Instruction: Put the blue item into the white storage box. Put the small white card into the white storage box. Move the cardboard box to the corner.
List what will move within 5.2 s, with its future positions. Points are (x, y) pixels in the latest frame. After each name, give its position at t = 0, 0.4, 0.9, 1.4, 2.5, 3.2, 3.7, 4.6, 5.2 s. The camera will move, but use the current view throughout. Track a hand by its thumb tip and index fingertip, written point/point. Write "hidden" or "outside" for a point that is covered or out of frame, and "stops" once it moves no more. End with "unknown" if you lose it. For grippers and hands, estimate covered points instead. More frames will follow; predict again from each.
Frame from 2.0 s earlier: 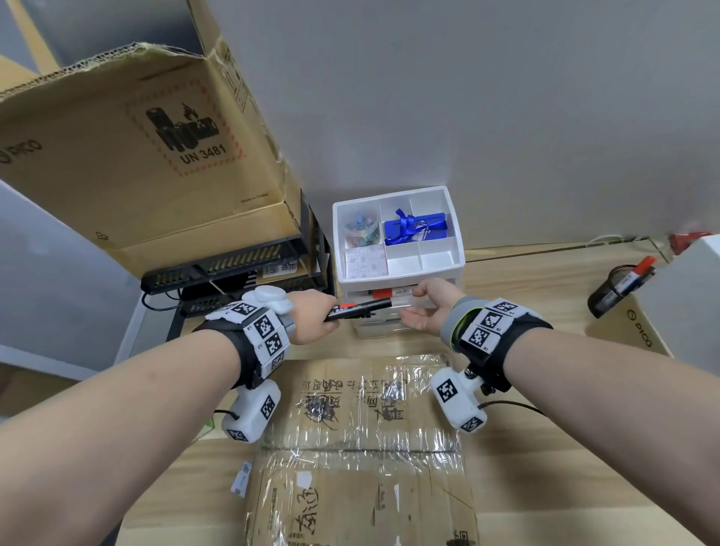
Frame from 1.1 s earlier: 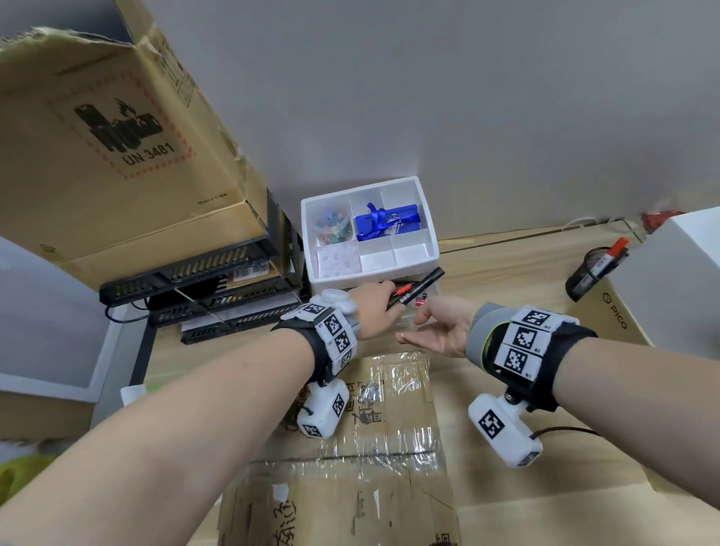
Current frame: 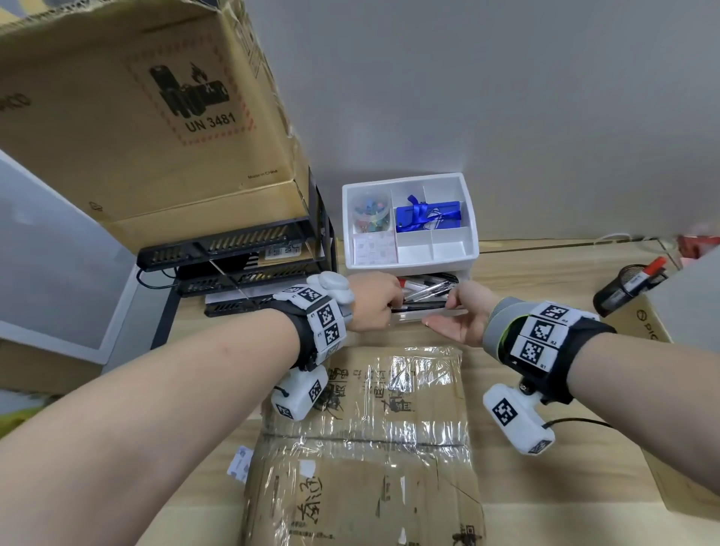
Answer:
clear plastic drawer: (419, 314) (396, 288) stops
small white card: (240, 463) (240, 463) (240, 463) (240, 463) (255, 318) (391, 235) (371, 246) stops
left hand: (384, 305)/(393, 312) (345, 293)/(360, 259) (286, 308)/(309, 289) (195, 467)/(211, 448) (248, 333)/(236, 350) (361, 268)/(351, 275) (346, 269)/(342, 256) (285, 331)/(279, 352) (265, 401)/(265, 428)
right hand: (450, 320)/(439, 309) (429, 288)/(418, 278) (388, 286)/(383, 286) (274, 285)/(276, 292) (314, 265)/(314, 266) (408, 222)/(401, 219) (391, 236)/(381, 233) (413, 275)/(414, 280) (450, 339)/(454, 386)

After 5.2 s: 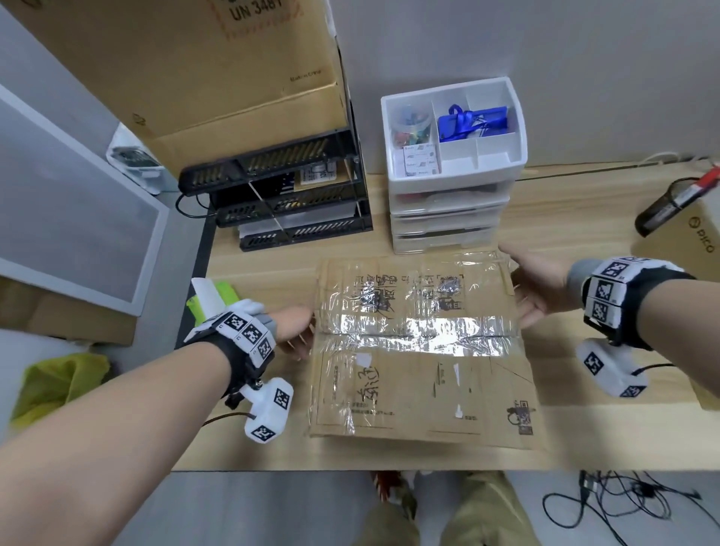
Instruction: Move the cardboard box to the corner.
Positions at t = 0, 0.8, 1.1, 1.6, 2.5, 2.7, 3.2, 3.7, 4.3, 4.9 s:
taped cardboard box: (419, 341) (392, 309) (341, 328) (135, 524) outside outside outside outside outside outside
left hand: (311, 315)/(314, 338) (289, 303)/(292, 324) (245, 331)/(248, 352) outside outside outside outside outside outside outside
right hand: (495, 249)/(496, 298) (453, 206)/(434, 276) (379, 207)/(380, 280) (100, 363)/(168, 424) outside outside outside outside outside outside

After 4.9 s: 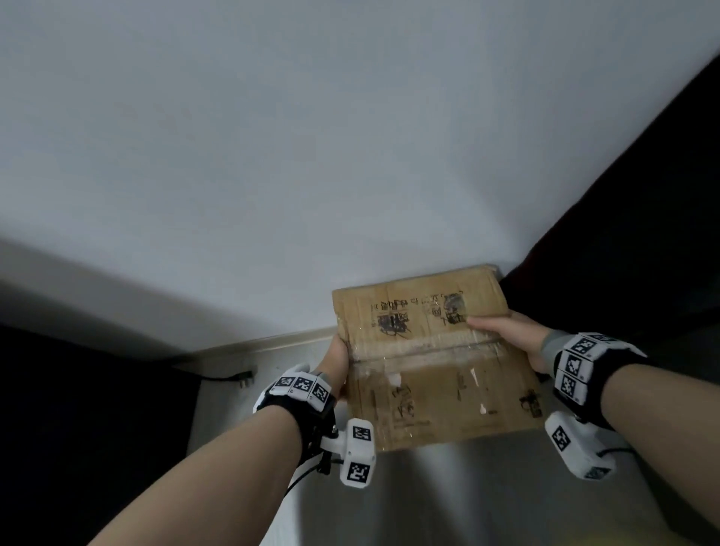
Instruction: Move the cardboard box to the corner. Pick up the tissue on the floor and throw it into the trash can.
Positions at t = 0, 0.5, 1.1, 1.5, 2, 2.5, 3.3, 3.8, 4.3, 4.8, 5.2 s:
left hand: (351, 325)/(376, 355) (356, 325)/(379, 362) (351, 330)/(350, 346) (340, 311)/(338, 343) (265, 244)/(297, 291) unknown
right hand: (459, 321)/(471, 315) (460, 322)/(466, 322) (454, 308)/(481, 312) (464, 306)/(488, 308) (458, 207)/(479, 234) unknown

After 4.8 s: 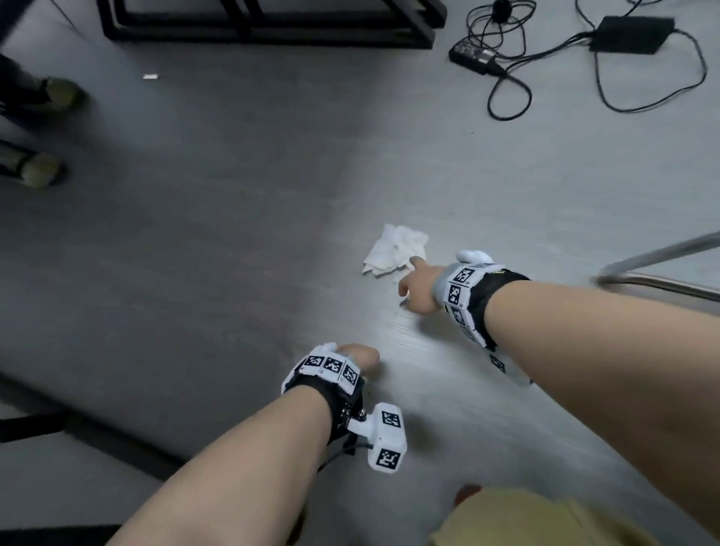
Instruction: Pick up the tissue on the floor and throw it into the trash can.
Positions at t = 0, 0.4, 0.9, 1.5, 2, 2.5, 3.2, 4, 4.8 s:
large crumpled white tissue: (395, 249) (395, 249) (385, 251) (383, 291) (471, 311) (464, 378) (449, 343) hidden hidden
crumpled white tissue: hidden (379, 374) (354, 349) (369, 294) (364, 319) (356, 357) (395, 367) hidden hidden
small white tissue scrap: (404, 299) (398, 314) hidden hidden hidden hidden hidden hidden hidden
left hand: (364, 365)/(360, 365) (379, 365)/(367, 363) (351, 329)/(346, 334) (375, 283)/(373, 281) (480, 266)/(490, 277) (413, 375)/(403, 390) (397, 368)/(392, 372) unknown
right hand: (411, 302)/(406, 299) (407, 312)/(412, 311) (394, 286)/(378, 241) (372, 267)/(370, 277) (462, 253)/(446, 274) (457, 353)/(456, 359) (431, 318)/(428, 324) unknown

